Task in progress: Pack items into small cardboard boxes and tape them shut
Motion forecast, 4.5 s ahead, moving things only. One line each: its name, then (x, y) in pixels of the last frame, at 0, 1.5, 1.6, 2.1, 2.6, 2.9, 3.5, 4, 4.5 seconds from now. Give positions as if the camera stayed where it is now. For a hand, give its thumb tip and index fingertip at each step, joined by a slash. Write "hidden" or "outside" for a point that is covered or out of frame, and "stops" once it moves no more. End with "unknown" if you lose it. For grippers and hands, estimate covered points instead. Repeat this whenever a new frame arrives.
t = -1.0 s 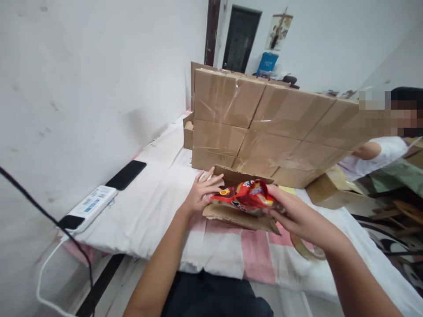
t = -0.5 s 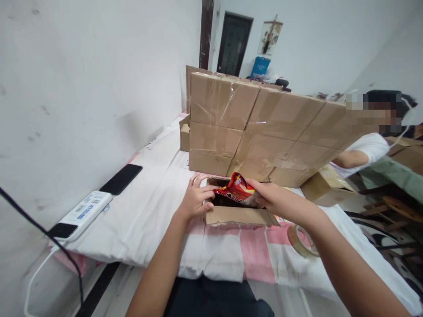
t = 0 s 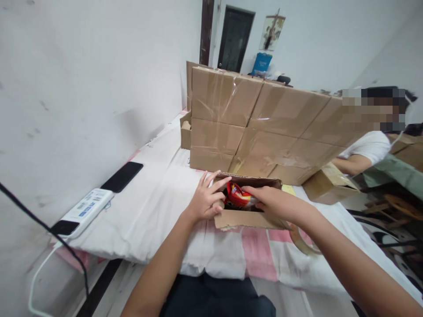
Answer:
small cardboard box with shiny taped flaps: (248, 207) (250, 202) (250, 202) (248, 200) (249, 198) (247, 197) (246, 198) (248, 198) (245, 193)
orange and blue tape dispenser: (287, 192) (287, 192) (287, 192) (287, 192) (287, 192) (287, 192) (287, 192) (279, 201) (279, 206)
left hand: (223, 210)/(225, 202) (213, 190)/(224, 178) (212, 188)/(223, 176) (212, 187)/(221, 176) (210, 185)/(217, 179) (215, 190)/(222, 179) (221, 193)/(225, 195) (219, 191)/(224, 193) (232, 215)/(238, 203)
right hand: (258, 203)/(242, 193) (287, 199)/(278, 191) (287, 199)/(277, 191) (275, 198)/(268, 194) (286, 211)/(273, 187) (271, 201)/(273, 186) (270, 201)/(271, 187) (281, 199)/(285, 196) (277, 202)/(279, 198)

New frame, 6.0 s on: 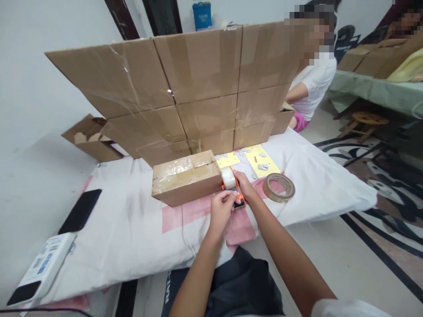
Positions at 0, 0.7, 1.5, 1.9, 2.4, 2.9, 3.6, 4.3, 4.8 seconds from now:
left hand: (238, 192)/(240, 198) (237, 200)/(239, 208) (236, 205)/(238, 214) (235, 205)/(237, 213) (233, 206)/(232, 216) (231, 205)/(231, 215) (232, 204)/(230, 214) (230, 204)/(230, 212) (231, 203)/(230, 208)
right hand: (232, 170)/(232, 179) (241, 163)/(235, 173) (240, 163)/(237, 173) (232, 169)/(236, 178) (237, 169)/(234, 172) (244, 169)/(239, 171) (245, 170)/(237, 173) (244, 172)/(233, 175) (244, 172)/(234, 175)

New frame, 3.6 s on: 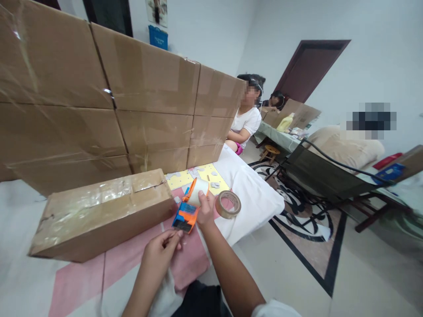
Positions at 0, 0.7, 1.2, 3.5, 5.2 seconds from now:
orange and blue tape dispenser: (190, 205) (191, 203) (189, 204) (178, 205) (179, 201)
left hand: (184, 231)/(181, 245) (183, 231)/(181, 241) (183, 231)/(182, 236) (178, 229)/(175, 242) (182, 238)/(181, 240)
right hand: (200, 190)/(191, 193) (199, 192)/(186, 197) (199, 192)/(188, 196) (199, 184)/(188, 189) (200, 181)/(186, 189)

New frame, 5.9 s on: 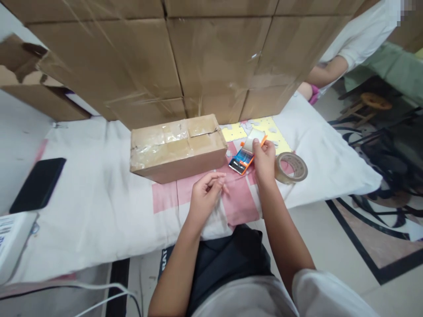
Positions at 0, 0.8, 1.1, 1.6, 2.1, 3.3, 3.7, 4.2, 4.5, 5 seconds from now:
small cardboard box with shiny taped flaps: (178, 148) (178, 148) (178, 148) (177, 149) (182, 148) (182, 158) (180, 158) (179, 157) (178, 157) (169, 164)
piece of clear tape: (223, 184) (197, 151) (188, 133) (186, 132) (191, 134) hidden hidden hidden hidden hidden
small label sticker: hidden hidden hidden hidden hidden hidden (272, 141) (275, 140) (280, 136) (231, 168)
left hand: (224, 178)/(226, 177) (176, 180)/(172, 168) (168, 179)/(166, 168) (196, 163)/(195, 145) (203, 162)/(202, 144) (205, 171)/(203, 159) (205, 173)/(201, 163) (206, 172)/(201, 161) (206, 171)/(201, 161) (157, 189)/(177, 179)
right hand: (257, 138)/(257, 140) (198, 149)/(204, 158) (188, 129)/(197, 135) (191, 135)/(199, 139) (196, 135)/(199, 137) (228, 123)/(228, 125) (275, 141)/(275, 138) (279, 141)/(277, 141) (282, 135)/(281, 141) (239, 175)/(226, 166)

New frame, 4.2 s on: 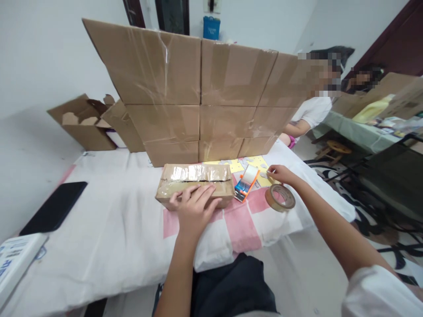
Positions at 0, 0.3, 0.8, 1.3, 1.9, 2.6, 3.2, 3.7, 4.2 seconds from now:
small cardboard box with shiny taped flaps: (195, 184) (195, 184) (190, 189) (194, 193) (193, 193) (195, 190) (227, 180) (323, 162) (301, 148)
small label sticker: (266, 173) (269, 171) (236, 194) (224, 210) (219, 211) hidden hidden hidden hidden
left hand: (218, 196)/(215, 187) (218, 195)/(215, 187) (187, 206)/(197, 201) (220, 219)/(213, 202) (218, 217)/(218, 203) (220, 218)/(205, 198) (251, 225)/(249, 194) (330, 180)/(327, 155) (309, 166)/(303, 148)
right hand: (269, 174)/(268, 174) (271, 170)/(270, 175) (242, 200)/(232, 192) (227, 213)/(225, 214) (219, 212)/(222, 212) (215, 213)/(220, 203) (246, 219)/(250, 203) (330, 179)/(330, 174) (297, 175)/(310, 164)

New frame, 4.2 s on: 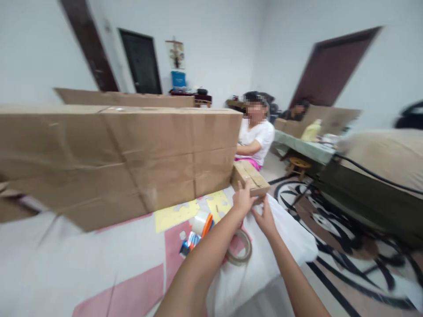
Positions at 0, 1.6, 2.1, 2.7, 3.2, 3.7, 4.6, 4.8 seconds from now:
small cardboard box with torn flaps: (13, 203) outside hidden (125, 252) (119, 249) stops
purple soft pack: hidden (20, 191) (61, 228) (140, 299) (132, 307) outside outside outside
left hand: (258, 199)/(251, 181) outside unknown
right hand: (253, 208)/(264, 194) outside unknown

